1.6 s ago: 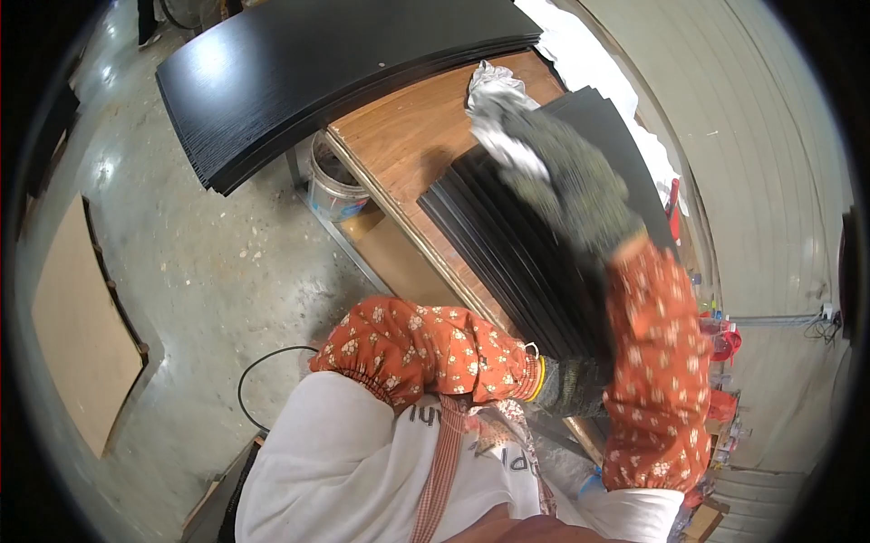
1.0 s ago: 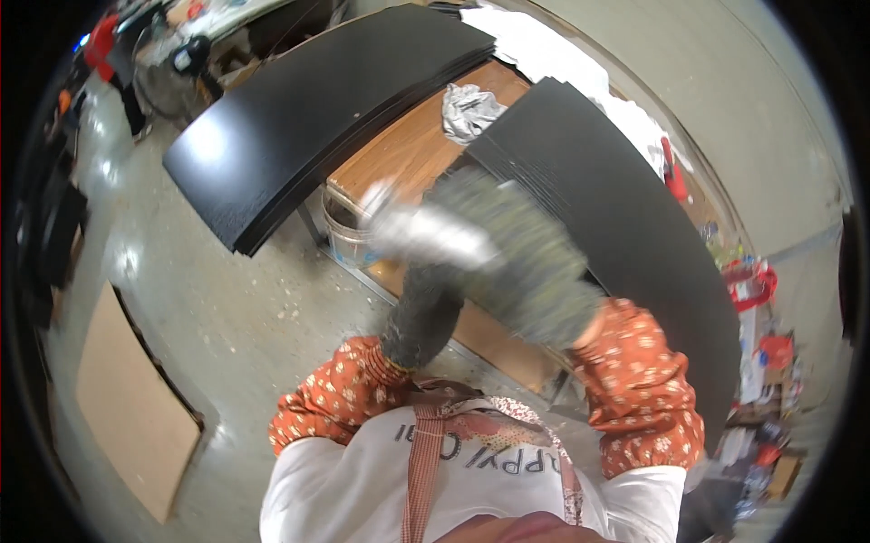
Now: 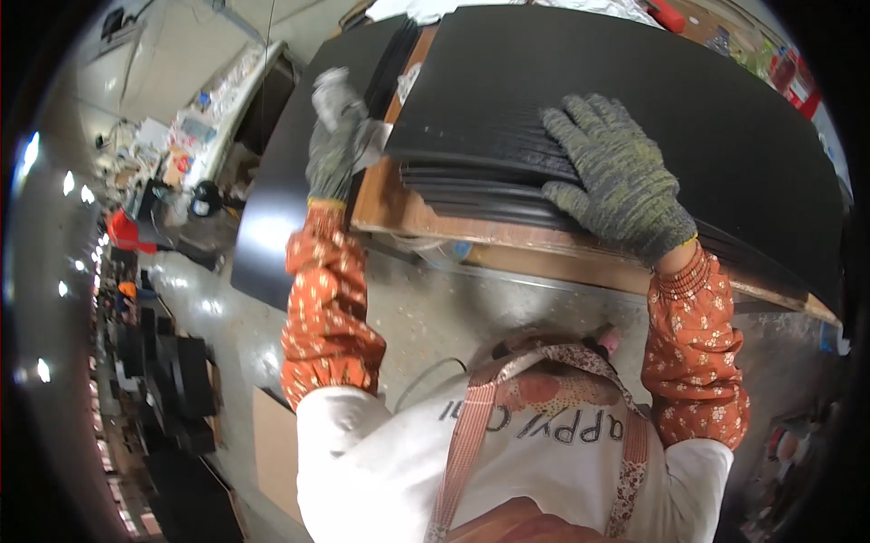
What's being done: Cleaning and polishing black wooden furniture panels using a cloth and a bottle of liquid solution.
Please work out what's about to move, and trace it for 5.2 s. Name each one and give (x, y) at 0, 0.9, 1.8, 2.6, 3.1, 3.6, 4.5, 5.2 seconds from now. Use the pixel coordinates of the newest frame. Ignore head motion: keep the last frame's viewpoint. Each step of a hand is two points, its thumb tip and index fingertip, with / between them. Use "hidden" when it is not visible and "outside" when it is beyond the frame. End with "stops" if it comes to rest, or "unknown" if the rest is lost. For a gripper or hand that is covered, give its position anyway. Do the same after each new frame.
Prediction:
stained white wiping cloth: (343, 109) (443, 20) (551, 212) (762, 274) (792, 350) (608, 324) (579, 310) (607, 305)
thin black scraper blade: hidden hidden hidden (834, 260) (834, 260) (834, 260) (831, 262) (827, 297)
left hand: (335, 120)/(340, 112) (449, 39)/(432, 22) (520, 224)/(496, 138) (761, 294)/(766, 236) (784, 355)/(799, 351) (603, 334)/(600, 311) (588, 326)/(576, 318) (613, 325)/(601, 308)
right hand: (547, 183)/(546, 112) (552, 213)/(535, 136) (554, 191)/(556, 125) (786, 352)/(803, 340) (787, 337)/(795, 325) (816, 255)/(819, 243) (814, 265)/(813, 260) (814, 314)/(815, 302)

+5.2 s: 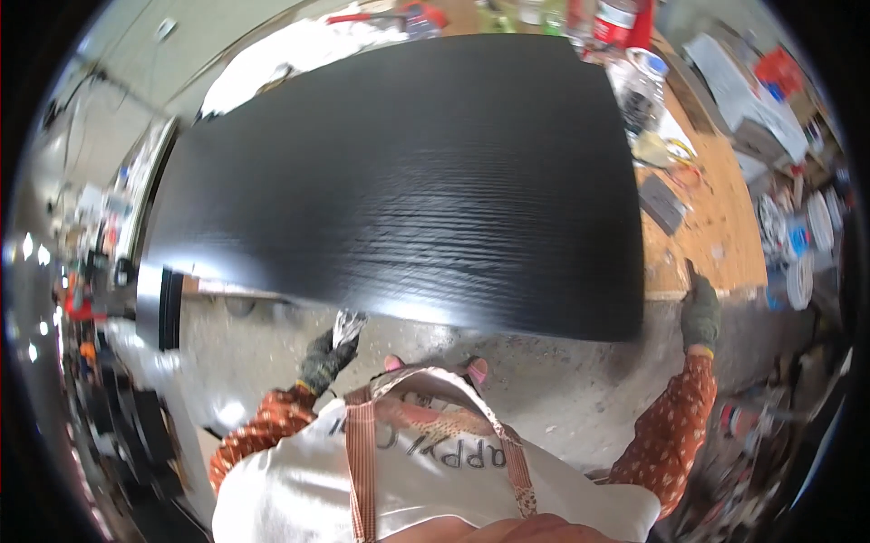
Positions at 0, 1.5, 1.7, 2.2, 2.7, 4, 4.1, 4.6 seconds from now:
stained white wiping cloth: (348, 327) (302, 344) (300, 350) (294, 365) (295, 381) (287, 374) (285, 382) (284, 392)
thin black scraper blade: (689, 269) (177, 303) (172, 307) (175, 285) (160, 299) (122, 317) (130, 312) (154, 270)
left hand: (349, 344)/(349, 330) (310, 349)/(313, 346) (307, 352)/(312, 351) (300, 366)/(308, 366) (300, 380)/(309, 381) (292, 379)/(305, 380) (288, 381)/(302, 381) (287, 388)/(297, 387)
right hand: (694, 291)/(695, 274) (292, 258)/(280, 239) (294, 258)/(278, 237) (269, 242)/(260, 222) (278, 252)/(262, 229) (216, 253)/(203, 238) (219, 248)/(206, 235) (195, 239)/(187, 229)

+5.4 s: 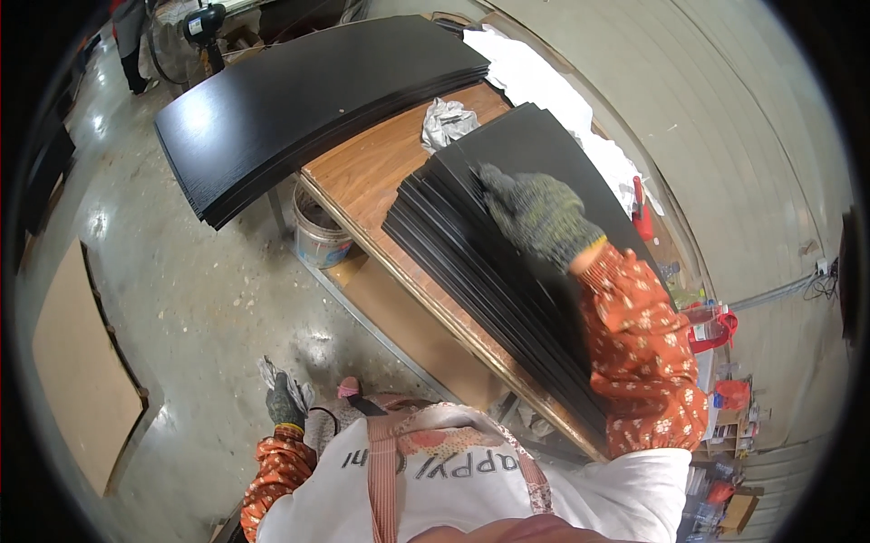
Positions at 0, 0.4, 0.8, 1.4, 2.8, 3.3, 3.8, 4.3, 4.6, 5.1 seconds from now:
stained white wiping cloth: (269, 372) (269, 370) (261, 381) (263, 387) (263, 384) (266, 319) (300, 283) (439, 289) (593, 287) (225, 97)
thin black scraper blade: (478, 176) (489, 188) (476, 178) (466, 161) (491, 193) (454, 166) (490, 202) (611, 241) (617, 239) (608, 244)
left hand: (279, 374)/(284, 375) (273, 369)/(281, 375) (276, 383)/(275, 383) (275, 391)/(271, 386) (271, 384)/(273, 386) (281, 325)/(275, 316) (315, 297)/(311, 286) (441, 303)/(442, 269) (574, 296)/(589, 250) (232, 105)/(212, 92)
right hand: (494, 202)/(492, 174) (504, 215)/(503, 185) (490, 200)/(488, 173) (479, 180)/(482, 165) (503, 215)/(503, 193) (468, 190)/(473, 185) (507, 229)/(505, 212) (604, 258)/(606, 235) (615, 256)/(619, 236) (611, 263)/(611, 242)

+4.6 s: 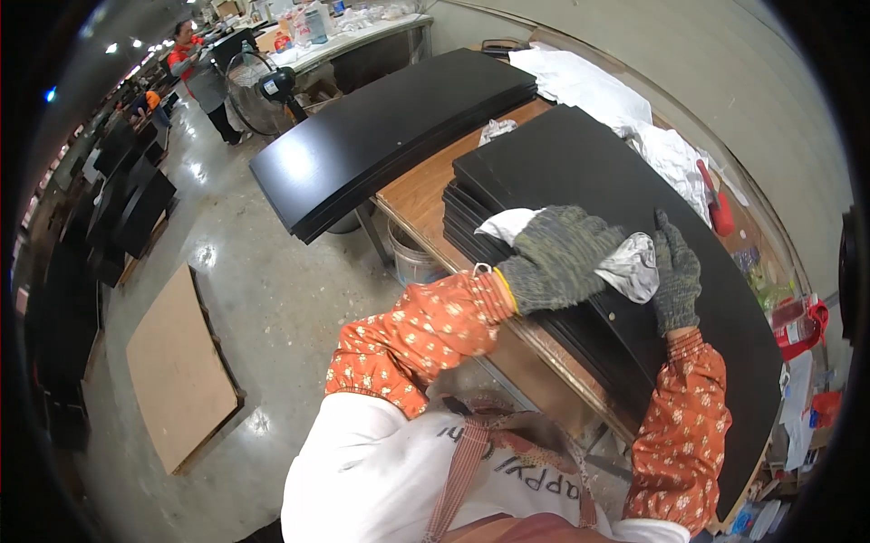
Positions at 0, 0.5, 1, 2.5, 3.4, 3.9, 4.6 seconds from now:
stained white wiping cloth: (625, 266) (302, 145) (423, 202) (470, 116) (519, 78) (621, 241) (718, 380)
thin black scraper blade: (658, 217) (647, 223) (652, 230) (702, 281) (666, 241) (619, 422) (670, 527)
left hand: (606, 278)/(616, 228) (309, 151)/(291, 143) (423, 211)/(419, 195) (465, 125)/(474, 114) (507, 93)/(515, 84) (600, 251)/(624, 218) (698, 389)/(728, 358)
right hand: (657, 236)/(660, 215) (651, 243)/(651, 221) (659, 253)/(659, 232) (700, 294)/(712, 281) (655, 253)/(668, 247) (600, 438)/(628, 420) (655, 536)/(672, 526)

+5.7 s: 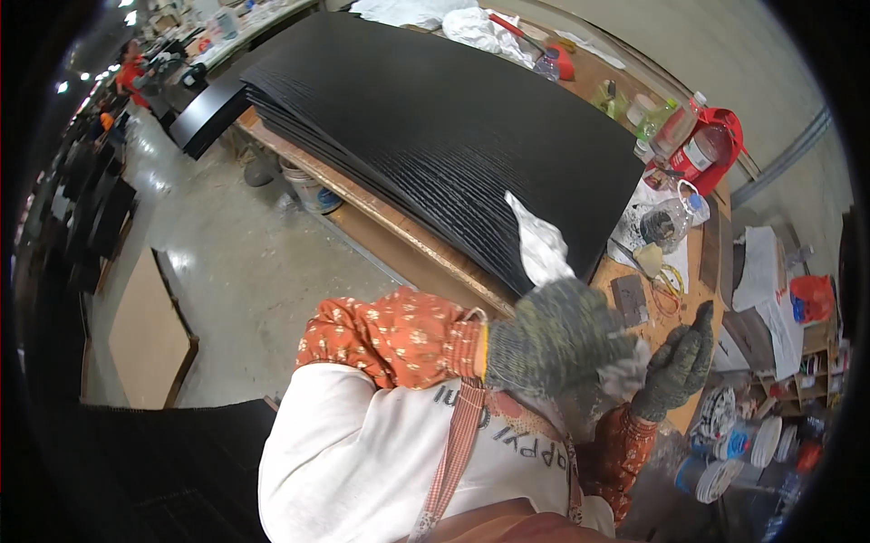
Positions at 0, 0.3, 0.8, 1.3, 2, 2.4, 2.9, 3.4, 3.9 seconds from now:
stained white wiping cloth: (564, 292) (569, 298) (480, 205) (401, 143) (318, 96) (537, 340) (593, 302) (638, 330) (635, 329)
thin black scraper blade: (704, 310) (668, 306) (650, 267) (554, 243) (588, 242) (619, 262) (609, 303) hidden hidden
left hand: (605, 367)/(641, 336) (538, 335)/(562, 269) (462, 232)/(455, 183) (397, 159)/(405, 134) (321, 116)/(318, 96) (515, 339)/(542, 306) (599, 316)/(595, 285) (612, 310)/(615, 307) (607, 326)/(620, 297)
right hand: (690, 331)/(703, 304) (664, 325)/(669, 303) (646, 294)/(654, 262) (556, 281)/(562, 260) (586, 273)/(596, 237) (604, 286)/(621, 254) (622, 313)/(636, 291) (653, 350)/(672, 327) (670, 328)/(678, 316)

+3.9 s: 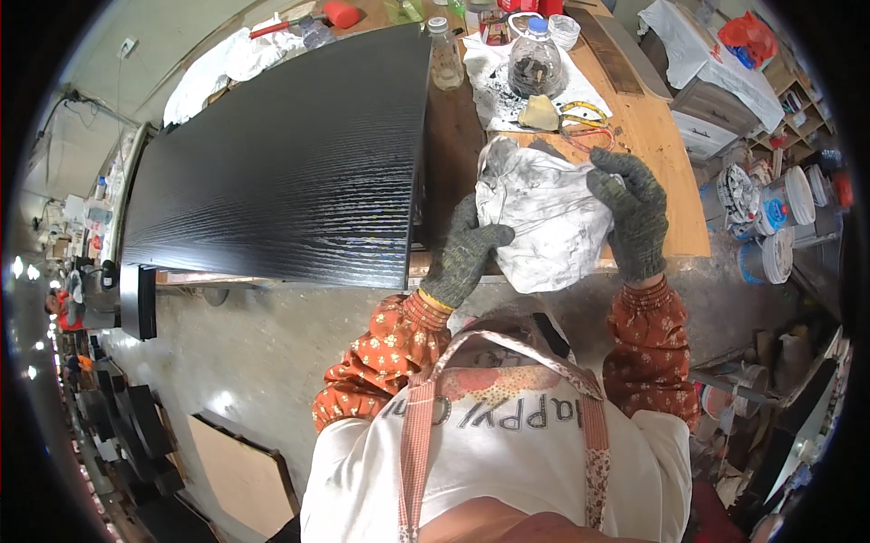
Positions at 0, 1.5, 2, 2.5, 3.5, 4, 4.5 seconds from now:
stained white wiping cloth: (544, 214) (525, 197) (509, 209) (495, 248) (449, 313) (451, 328) (456, 300)
small clear bottle with white cap: (444, 57) (444, 57) (444, 57) (444, 57) (517, 219) (470, 298) (503, 230)
left hand: (509, 233)/(510, 190) (492, 164)/(495, 154) (546, 223)/(526, 177) (480, 257)/(475, 248) (439, 327)/(414, 303) (425, 314)/(449, 297) (446, 309)/(422, 279)
right hand: (582, 187)/(586, 166) (548, 181)/(532, 162) (513, 193)/(504, 152) (462, 76)/(474, 32) (527, 235)/(485, 183) (479, 296)/(460, 274) (494, 269)/(480, 224)

